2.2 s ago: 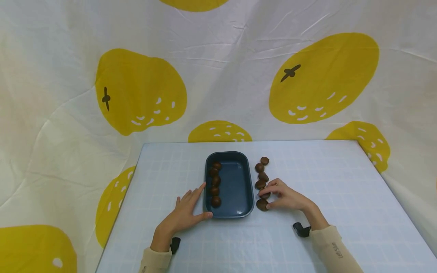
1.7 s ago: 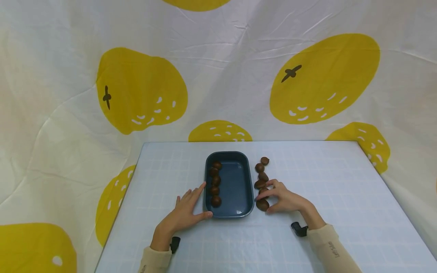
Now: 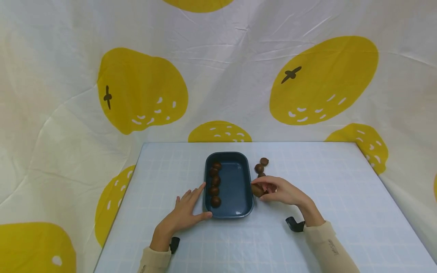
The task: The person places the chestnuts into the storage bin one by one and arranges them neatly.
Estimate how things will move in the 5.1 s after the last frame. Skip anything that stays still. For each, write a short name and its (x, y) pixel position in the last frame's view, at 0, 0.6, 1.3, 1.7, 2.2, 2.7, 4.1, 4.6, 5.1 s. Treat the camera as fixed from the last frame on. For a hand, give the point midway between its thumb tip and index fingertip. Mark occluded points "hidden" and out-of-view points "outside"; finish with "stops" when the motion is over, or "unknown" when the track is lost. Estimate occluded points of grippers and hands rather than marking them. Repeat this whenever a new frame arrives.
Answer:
brown chestnut: (257, 190) (228, 184) (216, 201) (216, 207) (216, 211) stops
right hand: (257, 193) (227, 189) (216, 206) (215, 211) (215, 209) (221, 192) (270, 159) (272, 155) (268, 158)

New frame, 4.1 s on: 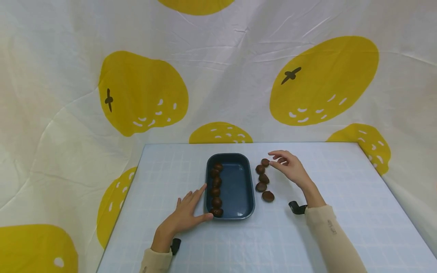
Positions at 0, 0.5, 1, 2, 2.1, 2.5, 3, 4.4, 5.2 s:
brown chestnut: (265, 162) (265, 162) (265, 162) (265, 162) (265, 162) (267, 159) (261, 151) (223, 163) (225, 165)
right hand: (270, 159) (273, 156) (269, 158) (265, 163) (265, 163) (266, 160) (260, 152) (221, 163) (225, 166)

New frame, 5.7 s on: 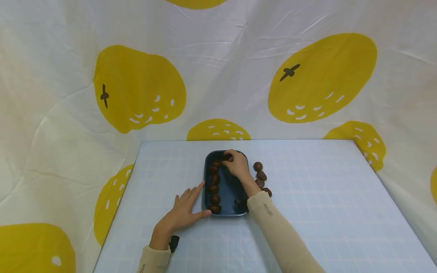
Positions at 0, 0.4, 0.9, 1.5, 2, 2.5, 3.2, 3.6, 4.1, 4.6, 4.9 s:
brown chestnut: (257, 166) (257, 166) (257, 166) (257, 166) (257, 166) (257, 166) (257, 166) (257, 165) (255, 158) (240, 151) (228, 150)
right hand: (223, 157) (225, 147) (248, 145) (261, 157) (260, 165) (259, 168) (258, 168) (258, 167) (255, 160) (241, 153) (228, 152)

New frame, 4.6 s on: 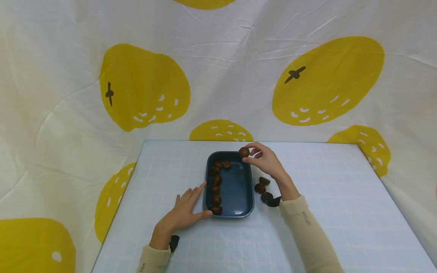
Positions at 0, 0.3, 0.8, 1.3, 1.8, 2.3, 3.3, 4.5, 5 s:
brown chestnut: (244, 152) (231, 151) (224, 161) (225, 167) (225, 170) stops
right hand: (244, 154) (231, 153) (223, 162) (223, 169) (224, 171) (223, 167) (249, 166) (265, 181) (265, 183)

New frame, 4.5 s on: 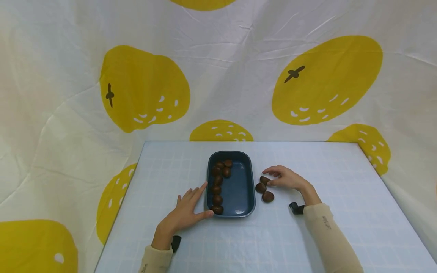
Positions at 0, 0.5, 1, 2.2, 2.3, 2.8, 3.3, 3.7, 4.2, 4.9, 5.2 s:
brown chestnut: (265, 180) (266, 180) (266, 178) (252, 165) (247, 164) (228, 164) (225, 169) (225, 176) (226, 179) stops
right hand: (266, 180) (266, 183) (266, 182) (251, 168) (247, 167) (229, 165) (224, 172) (225, 178) (225, 181) (222, 180) (223, 174)

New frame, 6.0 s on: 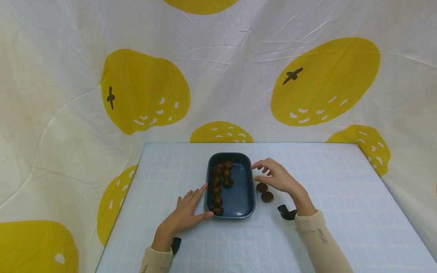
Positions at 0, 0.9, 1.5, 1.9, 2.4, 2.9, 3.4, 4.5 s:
brown chestnut: (262, 187) (262, 187) (262, 187) (261, 187) (260, 185) (262, 179) (260, 170) (226, 159)
right hand: (254, 175) (266, 185) (265, 187) (263, 188) (263, 187) (264, 180) (262, 172) (226, 161)

